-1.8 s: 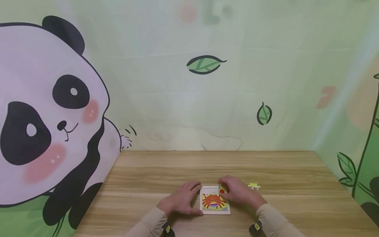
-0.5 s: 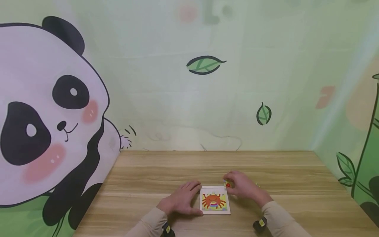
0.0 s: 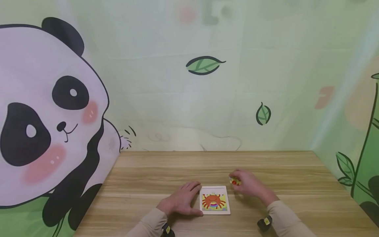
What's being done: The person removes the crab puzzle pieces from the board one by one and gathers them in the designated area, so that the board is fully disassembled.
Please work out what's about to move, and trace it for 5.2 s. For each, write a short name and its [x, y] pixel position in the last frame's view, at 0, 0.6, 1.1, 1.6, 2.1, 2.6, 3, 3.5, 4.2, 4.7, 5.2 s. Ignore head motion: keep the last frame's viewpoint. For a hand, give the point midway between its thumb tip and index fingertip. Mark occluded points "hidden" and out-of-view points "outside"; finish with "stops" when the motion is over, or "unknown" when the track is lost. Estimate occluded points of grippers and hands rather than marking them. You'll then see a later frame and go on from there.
yellow puzzle piece with red crab claw: [235, 182] [240, 181] [245, 180] [249, 180] [254, 181] [260, 184] [264, 186] stops
right hand: [226, 176] [231, 176] [236, 174] [240, 175] [244, 176] [250, 179] [254, 181] stops

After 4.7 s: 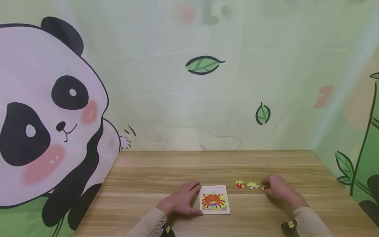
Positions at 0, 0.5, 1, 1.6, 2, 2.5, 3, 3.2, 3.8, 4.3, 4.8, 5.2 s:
right hand: [255, 183] [256, 182] [250, 179] [240, 177] [232, 177] [225, 177] [217, 178] [213, 180] [205, 186] [203, 189] stops

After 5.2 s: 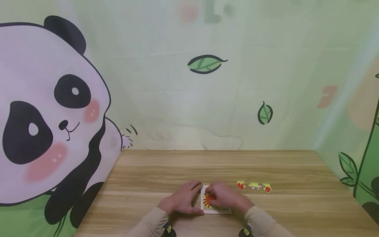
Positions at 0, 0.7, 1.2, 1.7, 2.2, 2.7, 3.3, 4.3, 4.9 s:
yellow puzzle piece with crab legs: [207, 197] [207, 197] [207, 196] [208, 196] [208, 195] [208, 194] [212, 193] [222, 190] [230, 191]
right hand: [203, 192] [203, 191] [204, 191] [204, 191] [204, 190] [204, 189] [206, 187] [215, 185] [223, 186]

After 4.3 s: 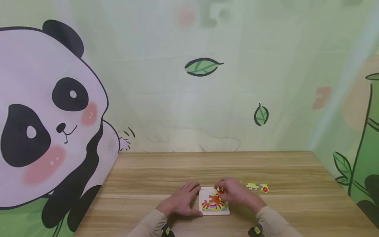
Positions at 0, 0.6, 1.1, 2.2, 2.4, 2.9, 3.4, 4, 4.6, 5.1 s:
yellow puzzle piece with crab legs: [220, 191] [228, 191] [232, 194] [241, 202] [241, 201] [240, 201] [241, 201] [240, 203] [240, 203] hidden
right hand: [213, 186] [220, 187] [224, 188] [234, 196] [235, 196] [235, 197] [235, 197] [230, 191] [219, 186] [212, 185]

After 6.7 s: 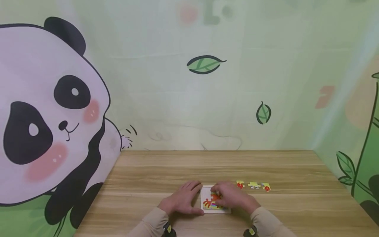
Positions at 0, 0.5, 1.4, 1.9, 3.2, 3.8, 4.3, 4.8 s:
orange puzzle piece with crab body: [215, 197] [215, 196] [216, 195] [217, 194] [218, 191] [225, 188] [232, 188] [241, 187]
right hand: [208, 190] [207, 191] [209, 191] [209, 190] [211, 186] [218, 183] [225, 183] [232, 183]

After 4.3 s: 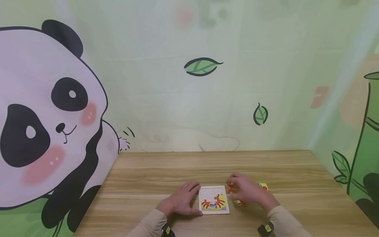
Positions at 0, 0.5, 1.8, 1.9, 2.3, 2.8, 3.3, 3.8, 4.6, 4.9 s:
orange puzzle piece with crab body: [230, 188] [239, 188] [254, 196] [255, 197] [256, 200] [256, 200] [255, 200] [255, 200] [257, 204] [257, 204]
right hand: [224, 183] [230, 184] [245, 191] [246, 191] [247, 194] [247, 195] [245, 196] [245, 194] [237, 187] [233, 185]

